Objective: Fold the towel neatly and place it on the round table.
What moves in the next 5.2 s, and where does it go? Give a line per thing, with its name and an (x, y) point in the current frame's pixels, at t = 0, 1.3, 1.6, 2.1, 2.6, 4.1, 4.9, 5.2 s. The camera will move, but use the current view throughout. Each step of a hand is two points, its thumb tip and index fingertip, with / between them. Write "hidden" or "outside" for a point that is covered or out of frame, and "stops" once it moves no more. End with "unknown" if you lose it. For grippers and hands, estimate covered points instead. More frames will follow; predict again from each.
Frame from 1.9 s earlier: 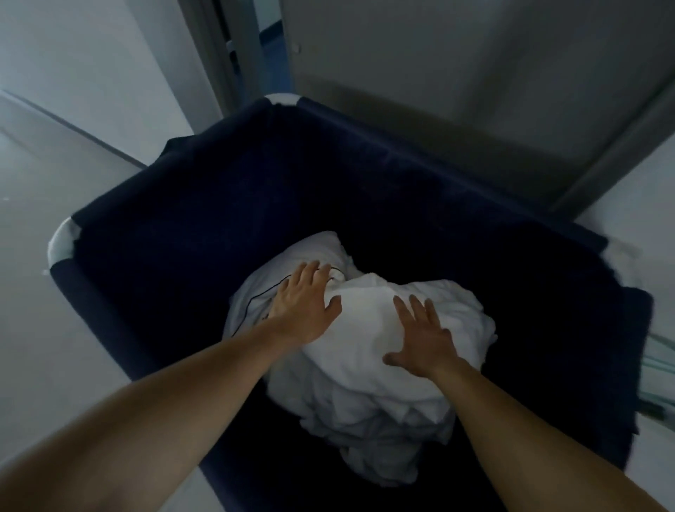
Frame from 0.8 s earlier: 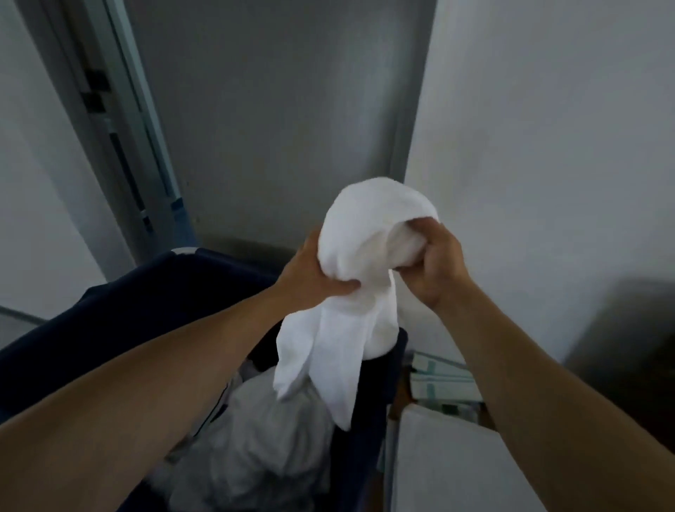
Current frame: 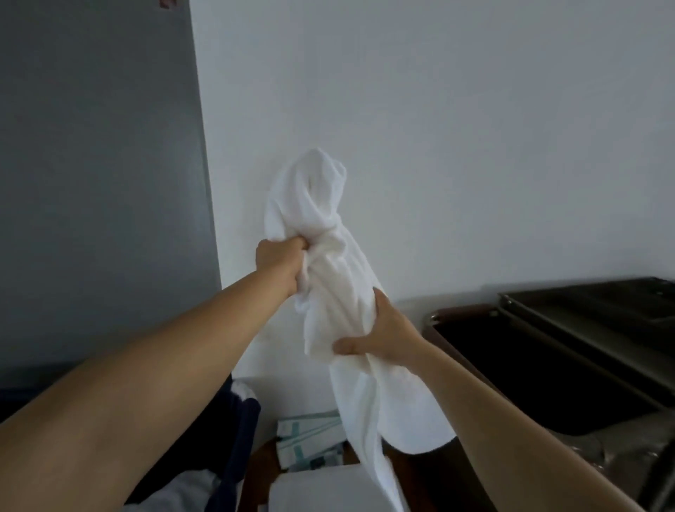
white towel: (343, 306) (375, 396) (375, 421) (354, 452) (359, 415) stops
left hand: (305, 243)/(297, 250) (311, 305)/(317, 309) (326, 362)/(321, 378) (367, 366)/(362, 351) (327, 321)/(329, 316) (353, 327)/(360, 327) (346, 303)/(354, 318) (352, 307)/(358, 321)
right hand: (331, 346)/(368, 295) (384, 338)/(381, 339) (373, 331)/(376, 332) (359, 357)/(359, 358) (394, 354)/(405, 354) (362, 309)/(370, 295) (354, 301)/(359, 301) (353, 303)/(358, 301)

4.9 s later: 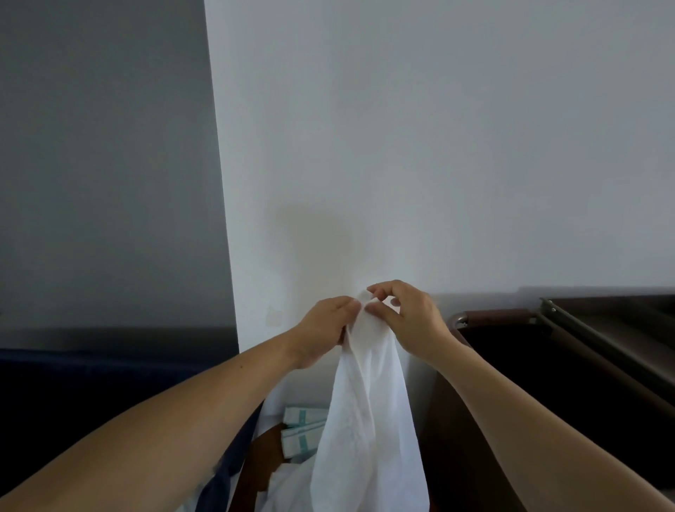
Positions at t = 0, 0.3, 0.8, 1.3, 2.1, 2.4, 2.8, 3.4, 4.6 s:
white towel: (371, 412) (370, 414) (358, 394) (390, 341) (386, 336) (395, 345) (395, 350) (399, 351) (354, 374)
left hand: (357, 302)/(366, 319) (363, 308)/(370, 325) (363, 288)/(351, 294) (367, 289)/(358, 253) (355, 308)/(343, 299) (349, 324)/(340, 337) (339, 331)/(336, 334) (352, 354)/(339, 365) (367, 273)/(358, 294)
right hand: (366, 301)/(373, 302) (365, 303)/(371, 302) (372, 258)/(376, 245) (408, 154)/(416, 142) (424, 143)/(433, 132) (440, 154)/(447, 146) (459, 173)/(466, 167) (455, 172)/(459, 168) (369, 273)/(368, 276)

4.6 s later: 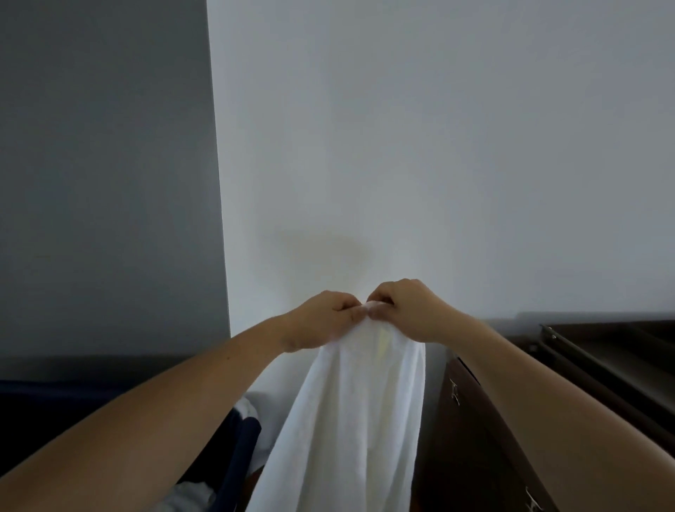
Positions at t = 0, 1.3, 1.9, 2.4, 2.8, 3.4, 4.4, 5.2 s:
white towel: (353, 412) (395, 415) (367, 429) (380, 424) (380, 415) (361, 431) (373, 361) (337, 341)
left hand: (366, 305)/(357, 326) (353, 359)/(341, 380) (375, 328)/(372, 344) (341, 347)/(330, 356) (333, 318)/(338, 328) (359, 319)/(363, 339) (368, 208)/(381, 204) (323, 196)/(330, 188)
right hand: (368, 305)/(367, 307) (439, 269)/(438, 286) (373, 357)/(356, 321) (398, 332)/(394, 331) (394, 318)/(397, 308) (370, 320)/(372, 310) (423, 279)/(425, 246) (407, 342)/(405, 325)

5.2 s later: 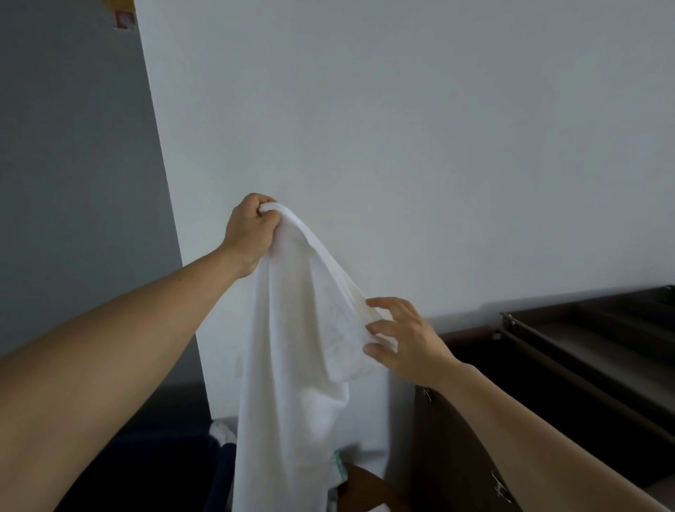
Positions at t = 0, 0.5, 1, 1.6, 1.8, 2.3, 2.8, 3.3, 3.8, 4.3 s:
white towel: (295, 354) (295, 355) (299, 369) (310, 377) (312, 393) (314, 375) (316, 386) (309, 344) (323, 428) outside
left hand: (269, 214)/(276, 206) (223, 230)/(229, 224) (197, 253)/(201, 252) (196, 253)/(197, 246) (200, 281)/(203, 285) (196, 254)/(198, 252) (208, 265)/(207, 264) (204, 249)/(205, 245) (187, 349)/(193, 345) outside
right hand: (363, 346)/(361, 330) (392, 323)/(402, 322) (391, 263)/(406, 265) (406, 225)/(405, 225) (397, 256)/(399, 255) (408, 232)/(408, 231) (400, 248)/(402, 246) (394, 236)/(394, 236) (415, 308)/(417, 309) outside

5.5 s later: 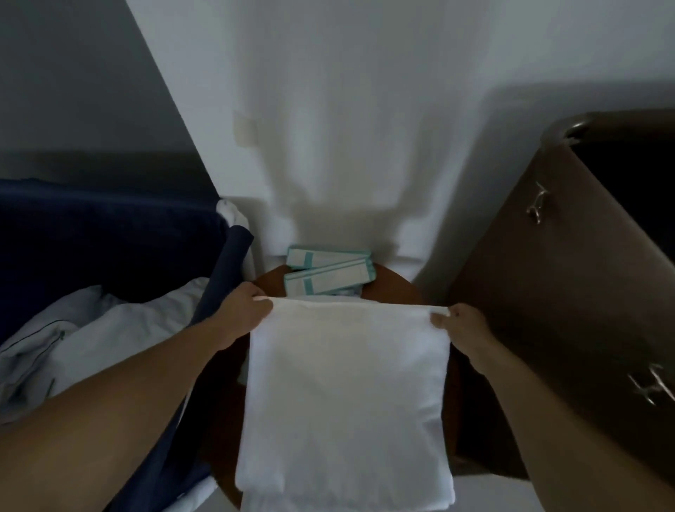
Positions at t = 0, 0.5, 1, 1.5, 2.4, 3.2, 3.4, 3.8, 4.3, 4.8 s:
white towel: (346, 401) (349, 391) (346, 385) (350, 381) (351, 371) (352, 380) (350, 380) (351, 384) (352, 383) (349, 379)
left hand: (266, 303)/(265, 300) (285, 313)/(279, 296) (303, 319)/(308, 296) (300, 319)/(302, 296) (279, 296)/(273, 286) (286, 390)/(267, 380) (284, 417)/(263, 413) (280, 418)/(279, 419) (294, 365)/(289, 368) (274, 363)/(272, 343)
right hand: (430, 319)/(435, 321) (429, 309)/(417, 321) (401, 320)/(400, 320) (414, 304)/(413, 309) (414, 294)/(414, 294) (399, 367)/(421, 369) (395, 396)/(421, 391) (404, 410)/(413, 408) (401, 371)/(403, 369) (408, 365)/(408, 338)

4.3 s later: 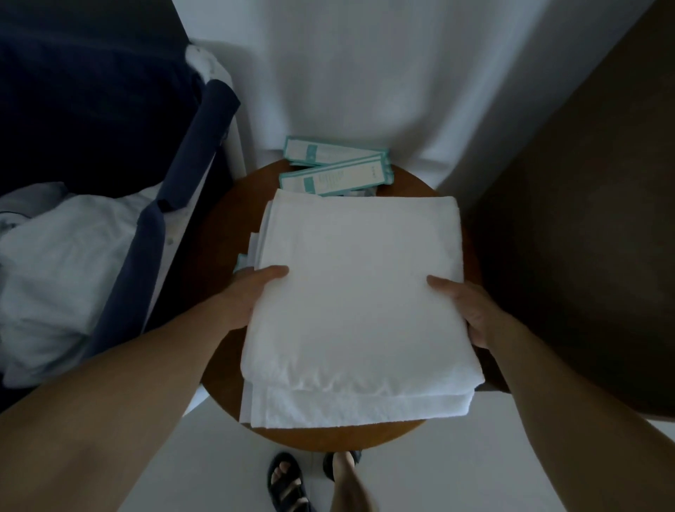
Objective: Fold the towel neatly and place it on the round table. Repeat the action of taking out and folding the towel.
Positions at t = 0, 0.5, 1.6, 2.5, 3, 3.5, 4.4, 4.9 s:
white towel: (363, 293) (364, 285) (353, 323) (352, 320) (357, 313) (351, 312) stops
left hand: (294, 271)/(287, 275) (269, 262)/(267, 241) (272, 337)/(263, 334) (271, 298)/(246, 308) (268, 226)/(255, 226) (335, 299)/(318, 262) (325, 352)/(308, 295) outside
right hand: (423, 282)/(424, 282) (439, 272)/(441, 240) (423, 357)/(436, 346) (432, 310)/(453, 311) (443, 243)/(452, 249) (376, 279)/(390, 248) (377, 347)/(403, 296) (27, 191)/(101, 130)

